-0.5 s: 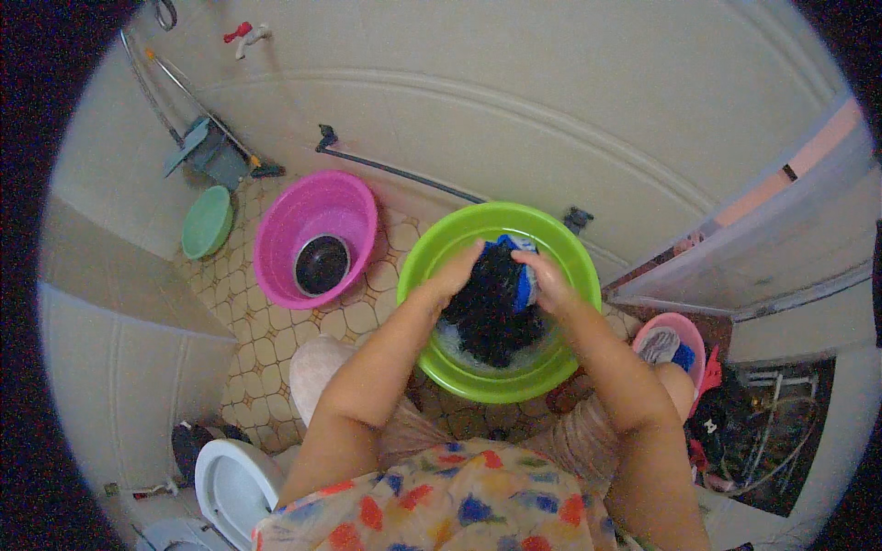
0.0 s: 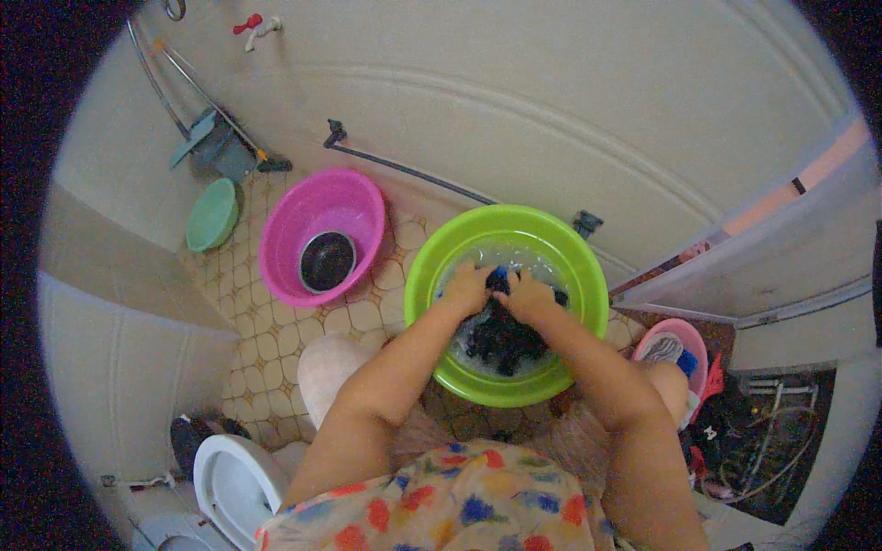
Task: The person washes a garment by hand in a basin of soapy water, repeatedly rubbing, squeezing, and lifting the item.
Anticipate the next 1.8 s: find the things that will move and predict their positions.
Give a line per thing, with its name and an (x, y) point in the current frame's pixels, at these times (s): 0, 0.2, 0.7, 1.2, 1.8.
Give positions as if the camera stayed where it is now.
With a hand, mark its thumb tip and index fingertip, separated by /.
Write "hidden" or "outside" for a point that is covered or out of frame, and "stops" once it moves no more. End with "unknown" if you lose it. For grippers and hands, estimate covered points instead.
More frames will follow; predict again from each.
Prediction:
left hand: (489, 290)/(494, 268) (488, 285)/(485, 266) (499, 251)/(512, 256) (510, 254)/(528, 263) (502, 246)/(521, 255)
right hand: (501, 295)/(513, 273) (512, 285)/(523, 264) (486, 285)/(490, 279) (512, 261)/(514, 264) (517, 252)/(524, 254)

